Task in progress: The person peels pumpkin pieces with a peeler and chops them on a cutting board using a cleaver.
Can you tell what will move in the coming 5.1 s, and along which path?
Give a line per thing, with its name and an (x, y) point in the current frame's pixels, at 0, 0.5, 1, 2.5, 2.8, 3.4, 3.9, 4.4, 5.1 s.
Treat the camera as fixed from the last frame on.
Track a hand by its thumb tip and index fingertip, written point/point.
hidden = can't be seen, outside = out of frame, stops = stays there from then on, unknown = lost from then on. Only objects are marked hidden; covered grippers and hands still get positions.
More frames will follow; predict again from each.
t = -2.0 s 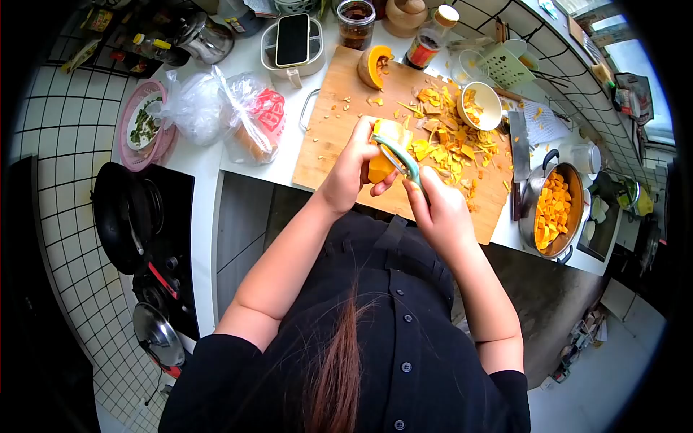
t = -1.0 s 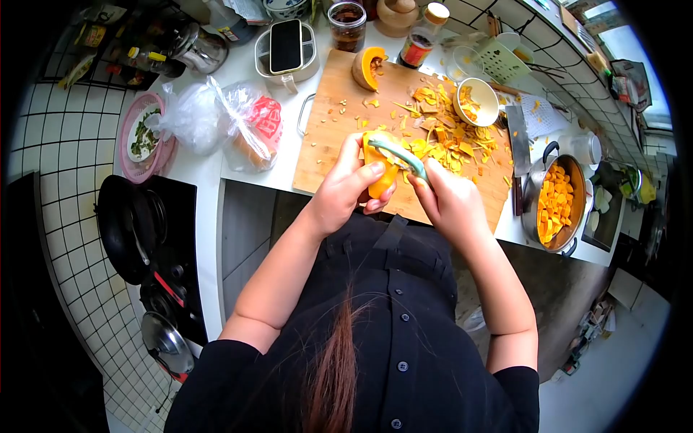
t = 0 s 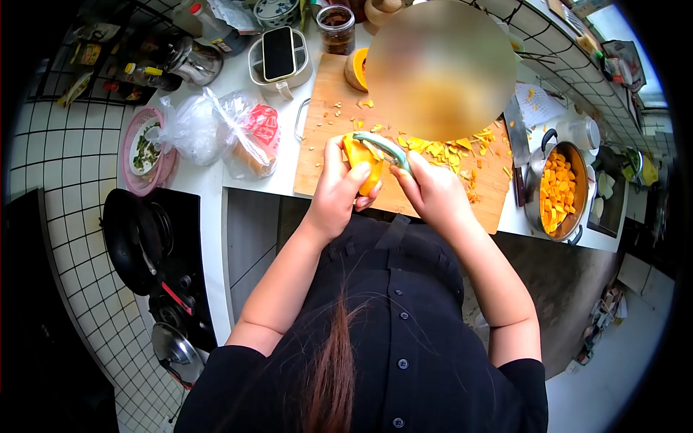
teal vegetable peeler: (393, 154) (388, 152) (460, 123) (384, 157) (380, 157) (439, 127) (383, 148) stops
peeled pumpkin piece: (364, 163) (357, 165) (365, 183) (360, 157) (348, 151) (348, 167) (359, 150) (359, 156) (362, 157)
left hand: (365, 162)/(368, 147) (360, 165)/(360, 150) (362, 193)/(366, 171) (352, 145)/(369, 147) (345, 146)/(360, 135) (329, 156)/(361, 148) (337, 130)/(366, 138) (331, 134)/(370, 151) (336, 134)/(372, 155)
right hand: (392, 174)/(413, 176) (387, 171)/(407, 174) (454, 134)/(456, 148) (387, 184)/(398, 190) (379, 186)/(392, 193) (440, 146)/(441, 157) (382, 179)/(381, 177) (383, 175)/(397, 180) (393, 163)/(414, 166)

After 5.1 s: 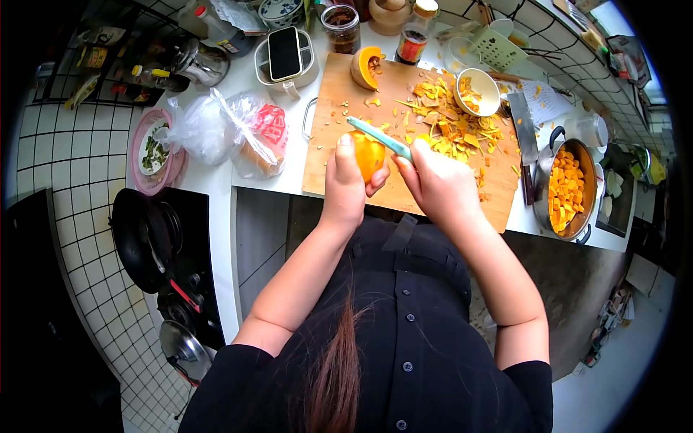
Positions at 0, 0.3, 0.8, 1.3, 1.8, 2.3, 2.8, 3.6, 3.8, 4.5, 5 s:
teal vegetable peeler: (390, 144) (390, 142) (431, 132) (387, 152) (389, 150) (399, 147) (400, 148) (402, 162) (393, 165) (458, 135) (396, 155)
peeled pumpkin piece: (367, 155) (369, 157) (353, 144) (363, 139) (364, 142) (375, 146) (377, 151) (382, 162) (378, 169) (365, 150) (379, 153)
left hand: (341, 132)/(377, 153) (343, 136)/(384, 154) (325, 127)/(363, 130) (333, 122)/(366, 117) (333, 124)/(364, 122) (342, 127)/(372, 122) (348, 128)/(378, 126) (367, 144)/(382, 150) (361, 146)/(379, 151) (340, 130)/(371, 134) (353, 131)/(378, 126)
right hand: (398, 160)/(420, 164) (393, 162)/(414, 165) (427, 156)/(430, 171) (383, 182)/(395, 182) (385, 176)/(399, 178) (396, 169)/(412, 174) (409, 164)/(419, 168) (398, 190)/(399, 188) (392, 190)/(396, 188) (450, 157)/(448, 168) (391, 181)/(400, 183)

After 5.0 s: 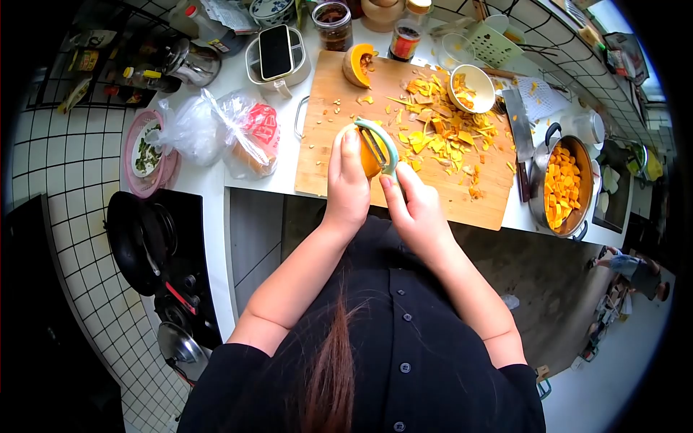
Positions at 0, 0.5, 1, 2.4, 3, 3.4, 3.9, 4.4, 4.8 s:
teal vegetable peeler: (388, 155) (386, 150) (382, 149) (466, 154) (463, 159) stops
cleaver with dark wooden handle: (520, 135) (520, 135) (520, 135) (520, 135) (518, 128) (524, 125) (502, 136) (413, 146) (385, 150)
peeled pumpkin piece: (370, 154) (370, 155) (367, 157) (414, 158) (445, 151) (413, 169) (364, 160) (353, 130) (349, 133)
left hand: (342, 132)/(369, 126) (345, 134)/(365, 133) (345, 137)/(362, 137) (407, 138)/(423, 144) (444, 135)/(451, 139) (413, 153)/(418, 153) (375, 163)/(358, 148) (347, 131)/(341, 130) (314, 141)/(304, 125)
right hand: (382, 182)/(391, 184) (383, 173)/(395, 174) (382, 169)/(397, 171) (472, 173)/(477, 165) (518, 171)/(525, 164) (523, 160)/(527, 163) (500, 178)/(501, 195) (424, 199)/(428, 215) (401, 201)/(411, 220)

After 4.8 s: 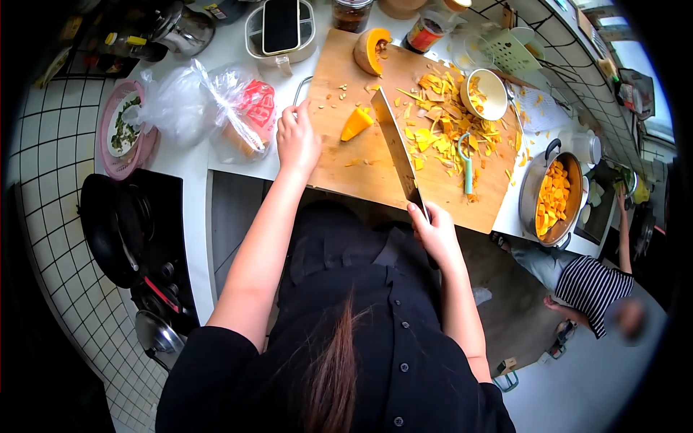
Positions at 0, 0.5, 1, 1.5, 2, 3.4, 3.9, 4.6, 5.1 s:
cleaver with dark wooden handle: (397, 148) (375, 143) (365, 138) (370, 136) (372, 141) (398, 160) (482, 155) (499, 154) (498, 152)
peeled pumpkin piece: (356, 123) (354, 123) (355, 120) (352, 131) (354, 139) (341, 141) (367, 127) (369, 126) (407, 139)
left hand: (316, 128)/(307, 109) (351, 137)/(343, 127) (345, 133)/(340, 126) (349, 137)/(342, 131) (347, 150)/(342, 141) (341, 149)/(335, 134) (337, 135)/(335, 132) (377, 135)/(362, 113) (420, 145)/(402, 128)
right hand: (409, 205)/(416, 224) (404, 190)/(409, 213) (387, 180)/(395, 206) (388, 173)/(396, 207) (398, 180)/(406, 214) (428, 206)/(445, 215) (489, 204)/(493, 217) (488, 190)/(496, 192) (494, 167)/(496, 166)

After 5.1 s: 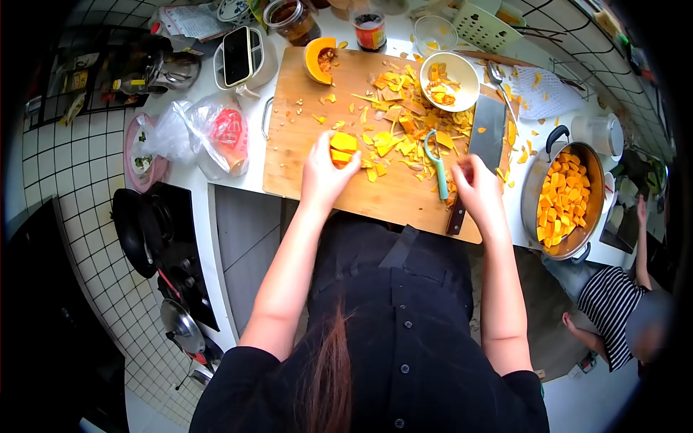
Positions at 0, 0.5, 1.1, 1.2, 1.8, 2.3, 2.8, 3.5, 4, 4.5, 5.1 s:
cleaver with dark wooden handle: (484, 143) (484, 143) (484, 143) (484, 143) (484, 143) (484, 143) (484, 143) (484, 143) (485, 149) (486, 148) (501, 148)
peeled pumpkin piece: (343, 148) (358, 187) (399, 220) (435, 225) hidden hidden hidden hidden hidden hidden hidden
unpeeled pumpkin wedge with seeds: (319, 61) (319, 61) (319, 61) (319, 61) (319, 61) (319, 61) (319, 61) (319, 61) (319, 61) (321, 54) (307, 132)
small peeled pumpkin chunk: hidden (393, 187) (459, 222) (486, 225) hidden hidden hidden hidden hidden hidden hidden
left hand: (356, 153)/(335, 138) (374, 189)/(373, 170) (406, 200)/(420, 206) (441, 206)/(452, 212) (553, 199)/(548, 192) (497, 223)/(504, 215) (441, 246)/(456, 233) (357, 213)/(373, 210) (288, 130)/(294, 132) (324, 64)/(303, 60) (301, 138)/(308, 133)
right hand: (454, 168)/(463, 166) (408, 180)/(391, 170) (475, 227)/(464, 202) (499, 231)/(490, 208) (573, 224)/(578, 213) (567, 202)/(564, 188) (559, 197)/(566, 179) (512, 214)/(515, 200) (457, 199)/(472, 196) (456, 199)/(470, 197) (478, 204)/(484, 213)

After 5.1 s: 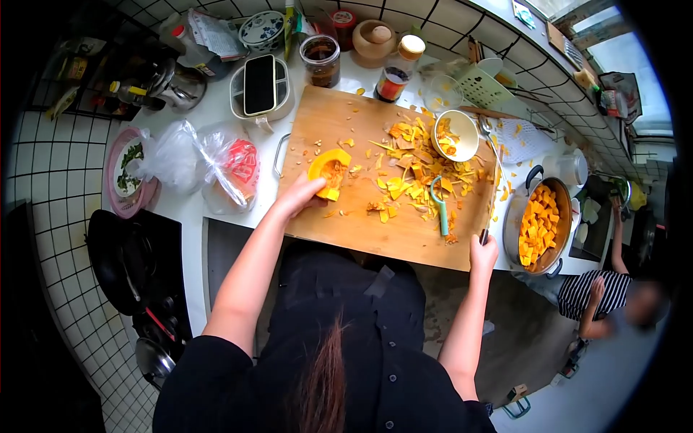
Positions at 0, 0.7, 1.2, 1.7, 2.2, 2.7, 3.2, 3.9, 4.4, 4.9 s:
cleaver with dark wooden handle: (492, 189) (354, 176) (335, 167) (329, 158) (324, 153) (318, 158) (327, 147) (317, 170) (311, 164) (310, 163)
unpeeled pumpkin wedge with seeds: (329, 173) (322, 175) (319, 175) (317, 175) (319, 180) (313, 183) (312, 181) (309, 185) (316, 185) (315, 185)
left hand: (326, 179)/(327, 174) (316, 190)/(304, 171) (319, 191)/(310, 172) (318, 193)/(309, 174) (319, 200)/(308, 179) (320, 203)/(307, 185) (310, 200)/(298, 184) (305, 200)/(296, 190) stops
right hand: (476, 237)/(480, 244) (369, 238)/(367, 248) (350, 212)/(355, 237) (340, 200)/(347, 228) (335, 196)/(345, 222) (332, 197)/(344, 221) (343, 186)/(347, 215) (337, 212)/(345, 242) (327, 204)/(340, 231) (326, 200)/(340, 229)

